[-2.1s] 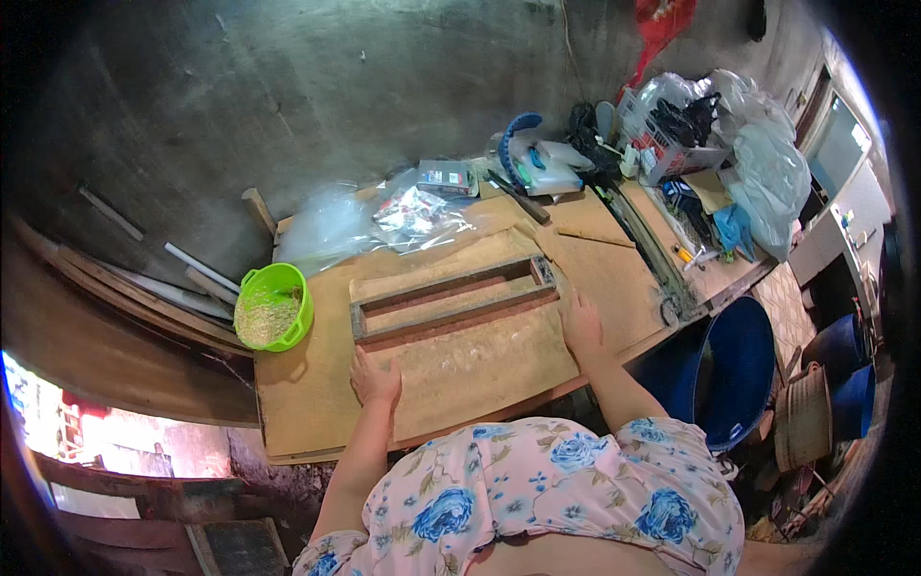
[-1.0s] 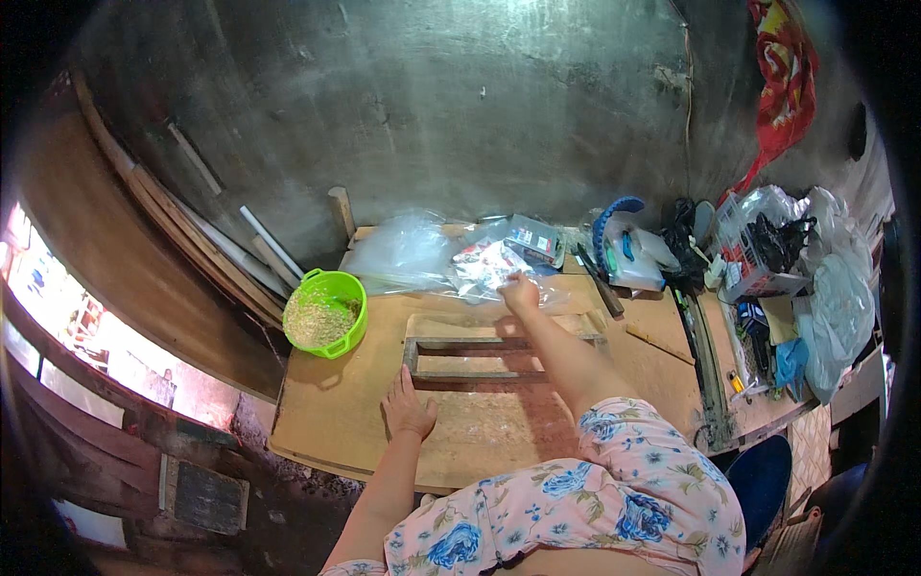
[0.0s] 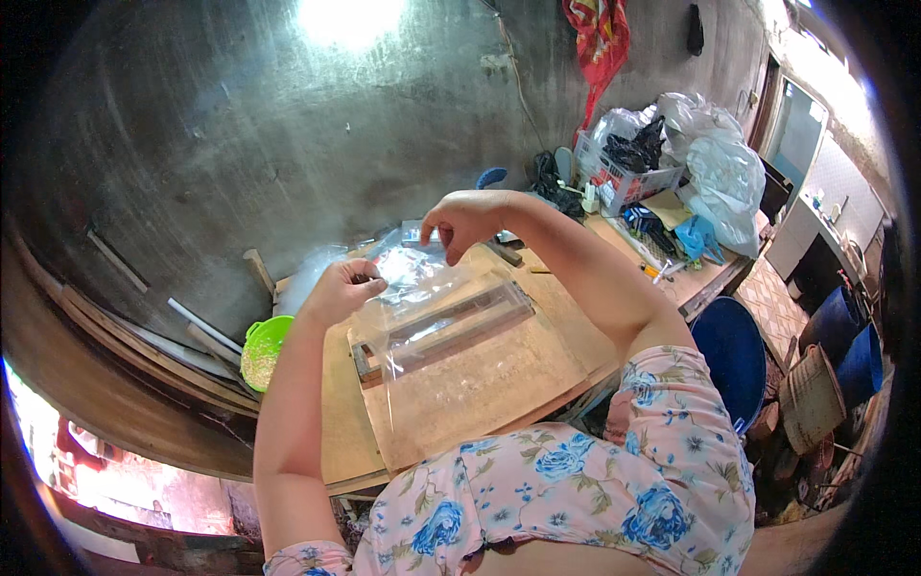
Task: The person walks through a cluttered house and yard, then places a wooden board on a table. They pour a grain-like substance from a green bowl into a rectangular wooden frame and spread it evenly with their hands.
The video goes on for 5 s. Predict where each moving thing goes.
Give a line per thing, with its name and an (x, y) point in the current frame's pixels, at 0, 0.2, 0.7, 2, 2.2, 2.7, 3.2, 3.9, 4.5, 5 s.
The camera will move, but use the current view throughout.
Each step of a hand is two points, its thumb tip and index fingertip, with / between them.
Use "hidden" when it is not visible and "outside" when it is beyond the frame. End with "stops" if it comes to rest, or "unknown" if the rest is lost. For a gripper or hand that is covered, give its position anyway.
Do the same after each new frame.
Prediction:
clear plastic sheet: (432, 328) (423, 292) (422, 264) (444, 335) (442, 337) (440, 338) (439, 338) (442, 333) stops
left hand: (387, 288)/(380, 290) (362, 307)/(354, 299) (331, 275)/(331, 274) (388, 390)/(386, 385) (390, 392)/(386, 388) (386, 392)/(384, 389) (375, 395)/(374, 392) (377, 389)/(375, 385) (391, 398)/(368, 357) (389, 392)/(369, 359)
right hand: (452, 264)/(427, 245) (472, 250)/(465, 241) (508, 218)/(509, 217) (499, 311)/(517, 287) (491, 310)/(508, 287) (504, 292)/(507, 287) (503, 308)/(490, 296) (513, 295)/(509, 285) (518, 301)/(520, 287) (519, 277)/(524, 259)

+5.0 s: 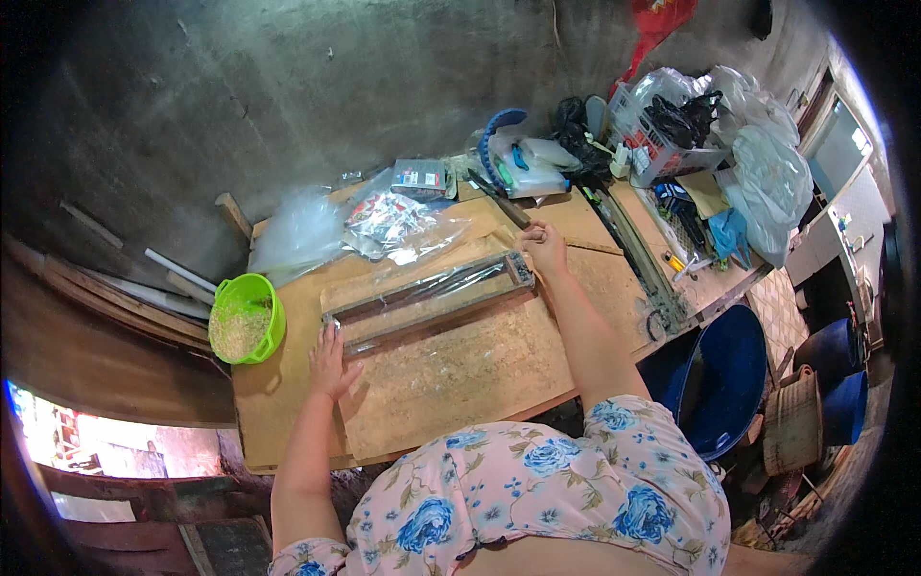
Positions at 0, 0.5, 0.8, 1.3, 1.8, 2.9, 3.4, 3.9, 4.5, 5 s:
clear plastic sheet: (430, 307) (425, 306) (424, 307) (429, 306) (423, 306) (431, 304) (430, 307) (383, 304) stops
flat wooden stick: (590, 246) (590, 246) (590, 246) (590, 246) (590, 246) (574, 240) (573, 239) (494, 263) (514, 274) (520, 289)
left hand: (361, 366)/(340, 329) (353, 364)/(333, 324) (347, 378)/(333, 336) (347, 357)/(334, 318) (346, 367)/(341, 333) (381, 341)/(371, 329) (418, 339)/(420, 312) (382, 344)/(361, 306) (262, 367)/(271, 377) (256, 345)/(259, 340)
right hand: (522, 244)/(531, 222) (517, 275)/(514, 246) (529, 292)/(514, 268) (532, 293)/(523, 271) (521, 281)/(506, 274) (572, 236)/(564, 226) (593, 255)/(590, 249) (508, 296)/(506, 288) (541, 303)/(539, 290) (546, 391)/(550, 374)

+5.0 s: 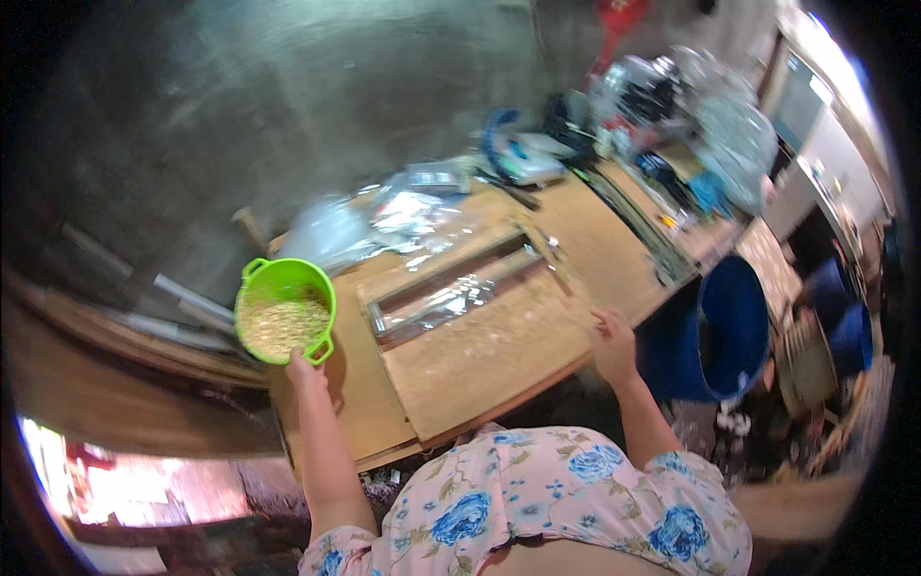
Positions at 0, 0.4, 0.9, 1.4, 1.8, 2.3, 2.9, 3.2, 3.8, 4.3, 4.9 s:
green plastic colander bowl: (285, 310) (562, 284) (749, 391) (759, 352) (708, 349) (659, 321) (729, 323) (748, 318) (751, 321) (715, 309) (594, 298)
left hand: (298, 344)/(299, 340) (525, 341)/(521, 326) (713, 400)/(700, 391) (688, 314)/(675, 294) (683, 304)/(678, 290) (686, 306)/(681, 293) (716, 332)/(703, 313) (721, 336)/(718, 336) (730, 335)/(730, 330) (686, 341)/(671, 324) (564, 348)/(541, 325)
right hand: (594, 329)/(594, 313) (630, 362)/(641, 325) (745, 423)/(745, 414) (746, 367)/(768, 359) (690, 363)/(708, 356) (656, 337)/(666, 331) (732, 352)/(732, 344) (768, 328)/(756, 325) (765, 327)/(750, 327) (741, 326)/(719, 284) (639, 294)/(616, 250)

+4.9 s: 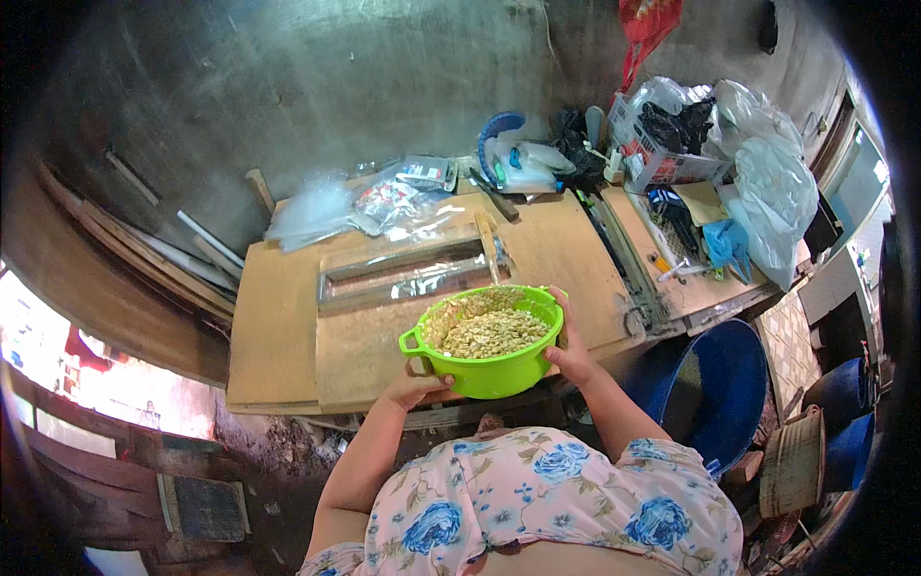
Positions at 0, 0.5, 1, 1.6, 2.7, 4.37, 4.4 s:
green plastic colander bowl: (489, 340) (467, 309) (456, 304) (417, 308) (356, 319) (420, 281) (413, 278)
left hand: (449, 381)/(444, 347) (434, 346)/(435, 320) (423, 326)/(433, 321) (388, 331)/(394, 316) (331, 343)/(334, 325) (347, 296)/(379, 284) (345, 293)/(376, 280)
right hand: (545, 354)/(553, 288) (508, 302)/(528, 264) (489, 294)/(516, 267) (449, 289)/(477, 258) (374, 300)/(409, 277) (474, 317)/(482, 247) (470, 312)/(474, 240)

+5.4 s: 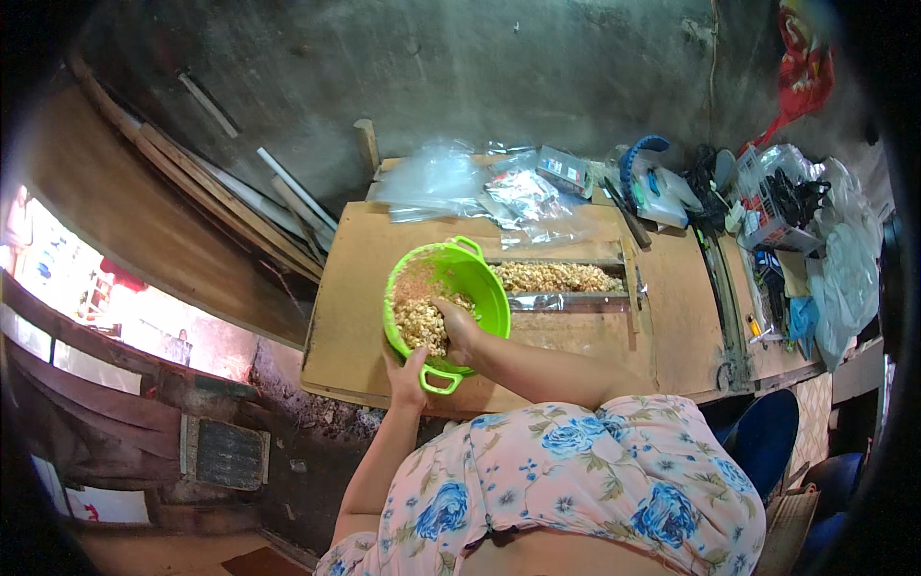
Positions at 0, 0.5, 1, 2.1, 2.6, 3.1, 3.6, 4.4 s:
green plastic colander bowl: (446, 307) (390, 282) (382, 303) (409, 306) (378, 291) (378, 283) stops
left hand: (424, 349)/(397, 325) (375, 320)/(346, 311) (366, 338)/(347, 331) (397, 349)/(360, 333) (361, 319)/(352, 318) (353, 332)/(340, 332) (371, 341)/(343, 330) (371, 342)/(343, 331)
right hand: (429, 296)/(408, 306) (468, 216)/(451, 225) (466, 275)/(460, 271) (387, 309)/(379, 322) (456, 251)/(461, 255) (481, 274)/(475, 266) (475, 269)/(464, 264) (472, 290)/(470, 288)

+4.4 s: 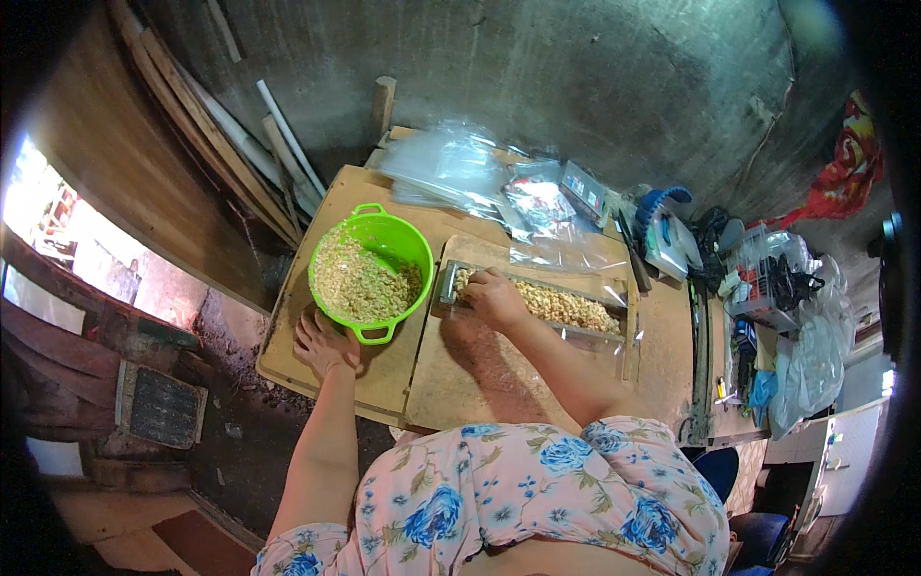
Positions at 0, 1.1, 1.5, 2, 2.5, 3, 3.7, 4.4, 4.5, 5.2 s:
green plastic colander bowl: (371, 271) (371, 271) (371, 271) (371, 271) (371, 271) (371, 271) (371, 271) (371, 271) (375, 271) (399, 243)
left hand: (344, 330)/(314, 312) (343, 330)/(310, 312) (344, 329)/(310, 312) (344, 328)/(307, 312) (336, 329)/(303, 310) (337, 327)/(302, 309) (342, 325)/(307, 309) (293, 311)/(284, 304) (306, 302)/(316, 302) (338, 291)/(348, 276)
right hand: (472, 300)/(469, 296) (492, 310)/(484, 302) (496, 299)/(490, 288) (532, 310)/(532, 299) (549, 313)/(553, 306) (574, 315)/(577, 309) (598, 325)/(597, 318) (604, 317)/(603, 308) (596, 320)/(593, 309) (624, 325)/(627, 320)

